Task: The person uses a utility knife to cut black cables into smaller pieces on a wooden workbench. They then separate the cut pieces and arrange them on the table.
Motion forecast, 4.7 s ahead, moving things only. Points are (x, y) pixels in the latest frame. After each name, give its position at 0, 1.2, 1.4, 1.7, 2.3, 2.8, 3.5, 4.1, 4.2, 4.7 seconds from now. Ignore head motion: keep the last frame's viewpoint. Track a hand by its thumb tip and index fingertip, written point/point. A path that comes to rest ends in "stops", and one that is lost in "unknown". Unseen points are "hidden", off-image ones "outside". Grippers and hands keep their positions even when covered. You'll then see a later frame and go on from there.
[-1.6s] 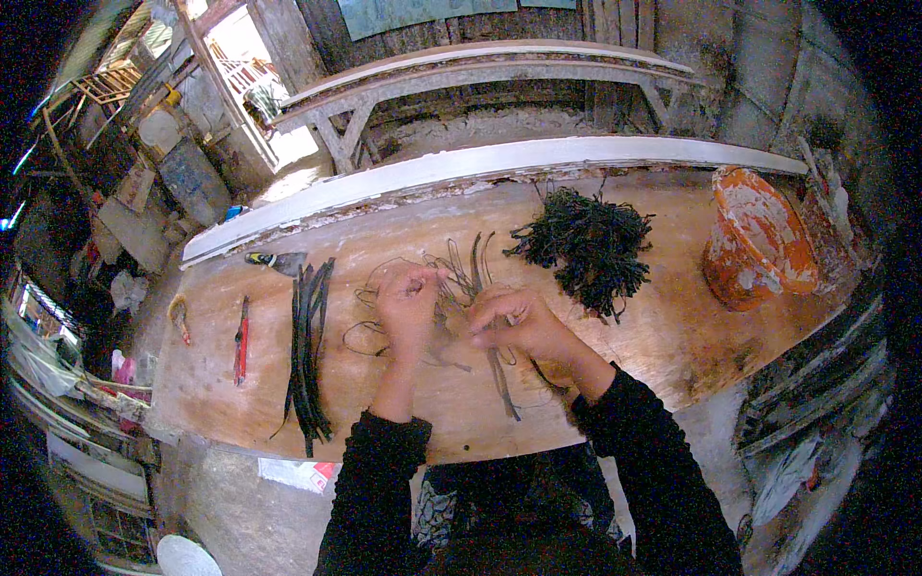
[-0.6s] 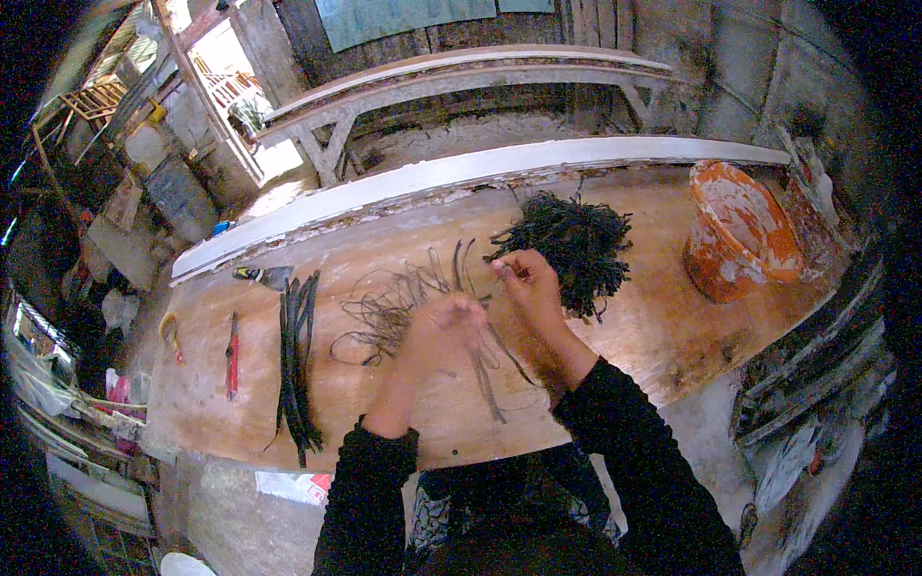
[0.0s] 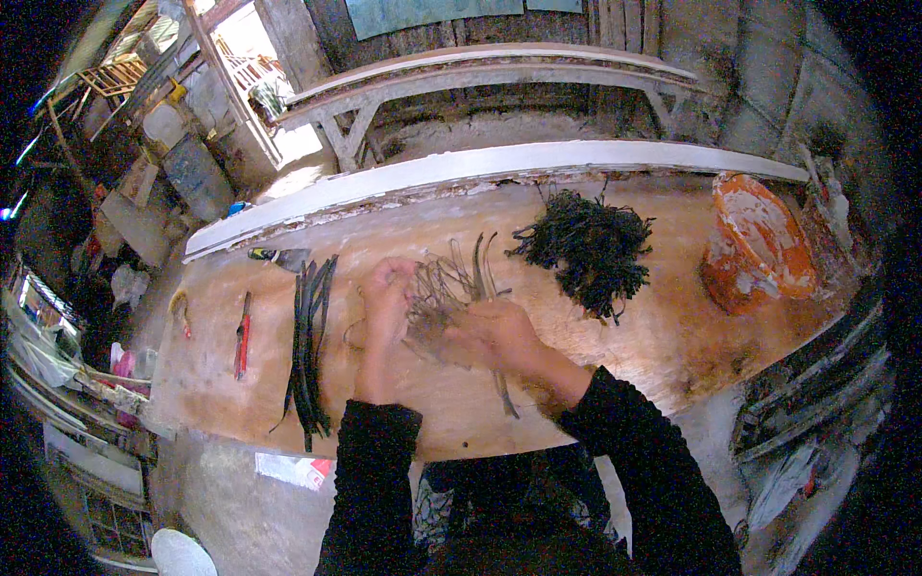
black rubber strip: (487, 288) (466, 282) (462, 280) (451, 280) (496, 182) (505, 228) (500, 234) (493, 242) (493, 242) (458, 237)
left hand: (411, 266)/(412, 266) (437, 278)/(443, 268) (396, 266)/(400, 258) (365, 262)/(367, 255) (456, 278)/(456, 275) (483, 290)/(487, 288) (491, 297)/(494, 294) (491, 304)/(491, 301) (489, 304)/(491, 302) (468, 281)/(477, 280)
right hand: (456, 336)/(467, 331) (494, 294)/(488, 291) (496, 294)/(493, 298) (512, 293)/(513, 303) (541, 254)/(531, 248) (499, 280)/(502, 282) (497, 279)/(505, 280) (492, 285)/(501, 288) (492, 286)/(501, 289) (490, 286)/(493, 285)

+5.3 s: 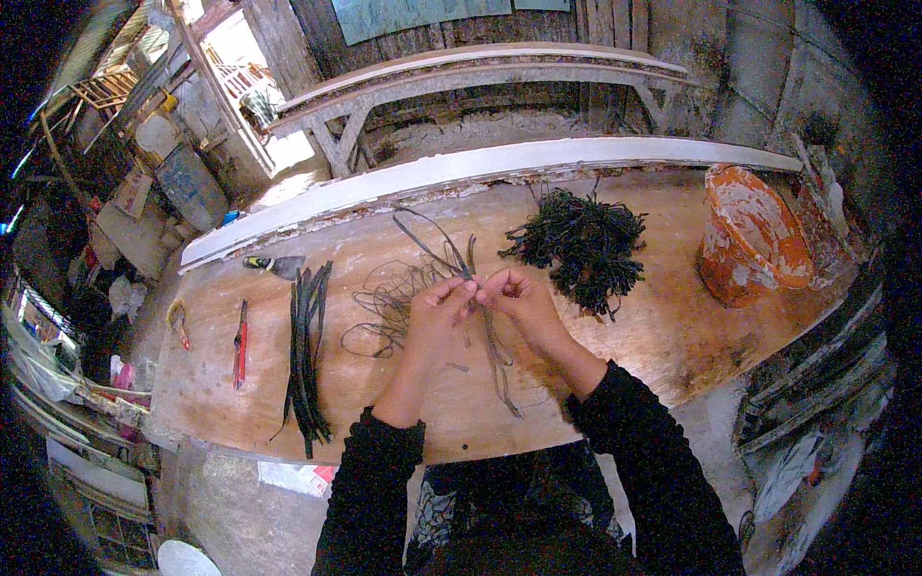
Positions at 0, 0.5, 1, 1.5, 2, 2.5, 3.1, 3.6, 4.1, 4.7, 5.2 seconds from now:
black rubber strip: (439, 245) (430, 265) (451, 294) (430, 270) (442, 246) (484, 281) (477, 285) (485, 292) (478, 285) stops
left hand: (470, 285)/(474, 285) (456, 279)/(466, 279) (468, 286)/(473, 285) (457, 281)/(460, 284) (460, 287)/(456, 288) (469, 288)/(471, 283) (470, 292)/(471, 285) (479, 300)/(468, 290) (472, 293)/(452, 277) (474, 295)/(456, 278) (469, 288)/(459, 280)

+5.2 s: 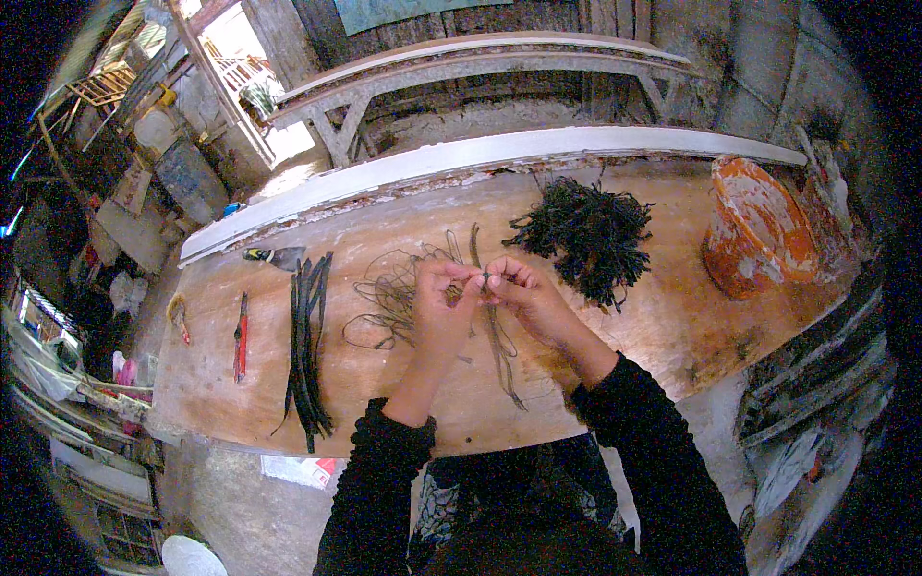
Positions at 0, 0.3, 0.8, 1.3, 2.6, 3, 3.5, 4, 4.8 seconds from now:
black rubber strip: (484, 281) (486, 282) (491, 279) (487, 276) (485, 287) (501, 271) (497, 278) (482, 268) (488, 266)
left hand: (475, 277)/(465, 270) (478, 279)/(478, 275) (485, 285)/(487, 277) (482, 283)/(481, 277) (462, 270)/(459, 252) (493, 297)/(492, 265) (473, 282)/(472, 259) (458, 271)/(451, 260) (451, 276)/(439, 272)
right hand: (492, 279)/(490, 282) (497, 281)/(486, 279) (500, 283)/(502, 281) (496, 282)/(491, 273) (511, 274)/(509, 263) (524, 258)/(515, 231) (510, 261)/(505, 244) (516, 264)/(502, 256) (510, 265)/(509, 257)

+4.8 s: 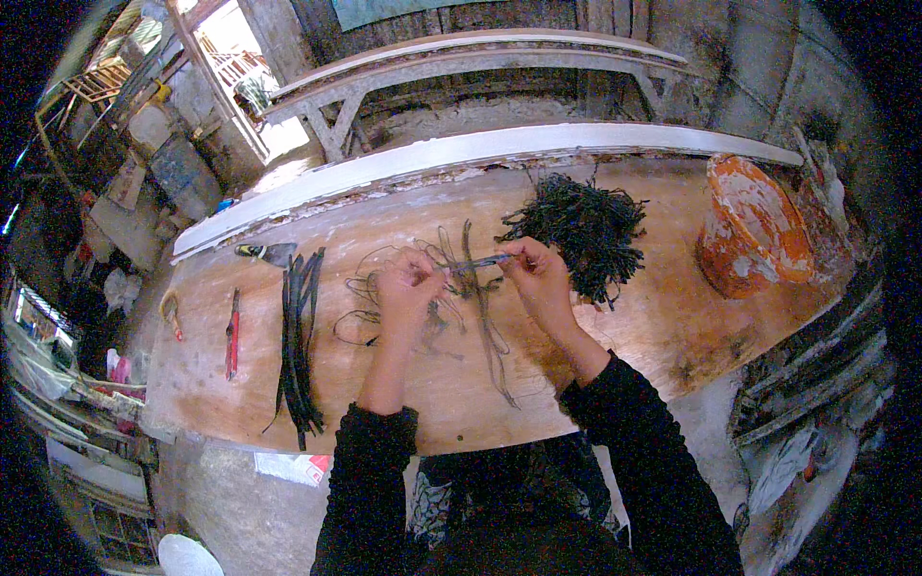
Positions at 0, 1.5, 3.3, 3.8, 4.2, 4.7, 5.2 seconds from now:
black rubber strip: (477, 262) (458, 261) (437, 290) (509, 274) (471, 260) (462, 282) (503, 270)
left hand: (439, 273)/(428, 269) (424, 264)/(417, 263) (418, 267)/(414, 263) (505, 322)/(505, 315) (439, 267)/(437, 268) (446, 272)/(448, 271) (490, 299)/(488, 297)
right hand: (500, 261)/(499, 253) (491, 273)/(492, 266) (463, 327)/(460, 323) (510, 250)/(516, 246) (497, 269)/(500, 266) (479, 299)/(481, 293) (516, 251)/(514, 241)

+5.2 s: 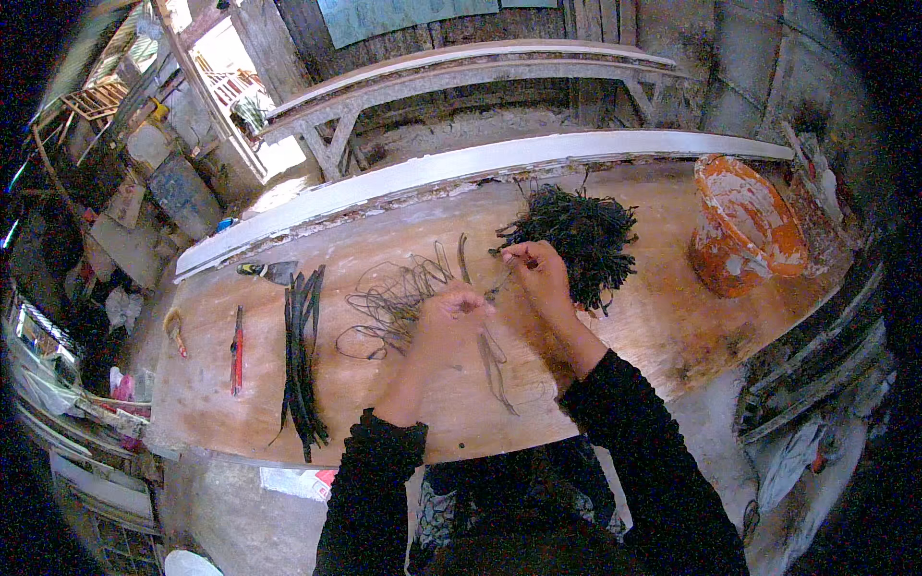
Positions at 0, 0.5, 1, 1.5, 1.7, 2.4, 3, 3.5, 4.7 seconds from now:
black rubber strip: (498, 282) (434, 296) (468, 289) (496, 283) (465, 270) (432, 307) (498, 293) (471, 274) (511, 293)
left hand: (487, 310)/(484, 308) (423, 275)/(419, 272) (457, 292)/(457, 290) (486, 313)/(477, 313) (431, 280)/(423, 283) (419, 277)/(415, 277) (506, 332)/(503, 333) (439, 284)/(438, 281) (515, 326)/(513, 328)
right hand: (510, 262)/(508, 253) (465, 329)/(459, 328) (479, 290)/(491, 289) (506, 261)/(507, 254) (490, 272)/(493, 270) (453, 344)/(449, 336) (496, 269)/(501, 266) (494, 271)/(499, 268) (506, 262)/(515, 264)

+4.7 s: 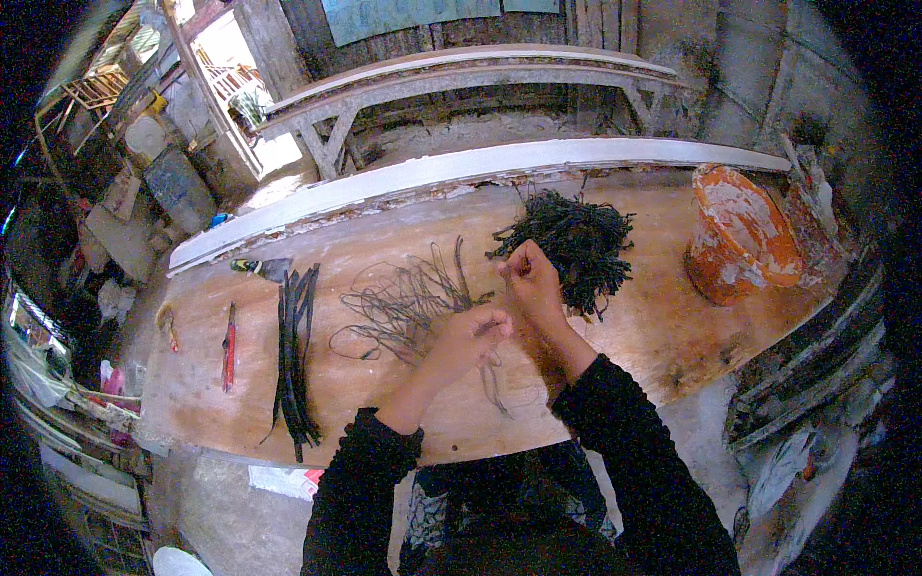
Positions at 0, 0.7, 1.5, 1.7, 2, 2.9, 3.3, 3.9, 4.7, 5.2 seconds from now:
black rubber strip: (507, 297) (432, 291) (416, 290) (446, 286) (491, 275) hidden hidden hidden hidden hidden
black rubber strip: (474, 320) (474, 320) (474, 320) (474, 320) (481, 328) (440, 280) (465, 224) (437, 293) (482, 250) (482, 192)
left hand: (510, 329)/(508, 331) (402, 270)/(405, 275) (361, 274)/(355, 264) (406, 282)/(406, 272) (488, 333)/(470, 328) (443, 284)/(437, 288) (432, 279)/(419, 278) (408, 283)/(414, 259) (422, 287)/(429, 277) (445, 287)/(448, 285)
right hand: (502, 265)/(512, 267) (460, 312)/(473, 313) (478, 343)/(481, 316) (488, 318)/(492, 298) (498, 281)/(502, 273) (460, 319)/(459, 315) (503, 257)/(499, 261) (479, 297)/(477, 309) (570, 219)/(555, 206) (535, 242)/(532, 236)

